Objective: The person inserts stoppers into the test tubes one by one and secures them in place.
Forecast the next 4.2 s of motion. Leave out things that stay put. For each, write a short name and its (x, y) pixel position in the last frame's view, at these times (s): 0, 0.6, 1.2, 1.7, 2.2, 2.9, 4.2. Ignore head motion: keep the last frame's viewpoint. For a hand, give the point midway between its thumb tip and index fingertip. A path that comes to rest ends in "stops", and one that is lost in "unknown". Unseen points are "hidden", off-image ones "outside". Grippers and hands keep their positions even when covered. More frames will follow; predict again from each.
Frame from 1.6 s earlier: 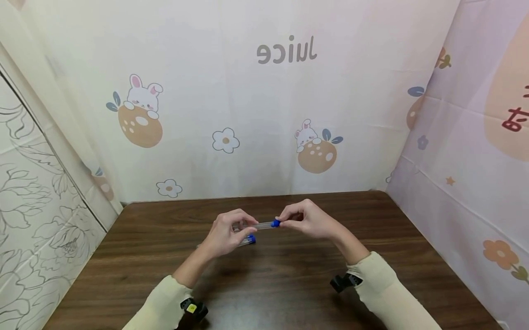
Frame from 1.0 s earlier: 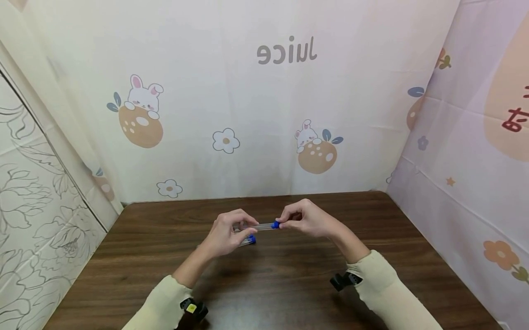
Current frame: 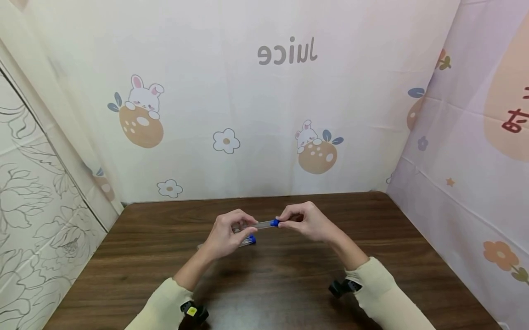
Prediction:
clear test tube with blue stopper: (259, 225) (254, 223) (256, 228) (256, 228) (255, 228) (251, 225) (223, 217)
left hand: (265, 229) (260, 226) (263, 231) (263, 232) (262, 231) (255, 228) (227, 220)
right hand: (287, 227) (286, 220) (281, 230) (280, 230) (280, 230) (281, 226) (305, 220)

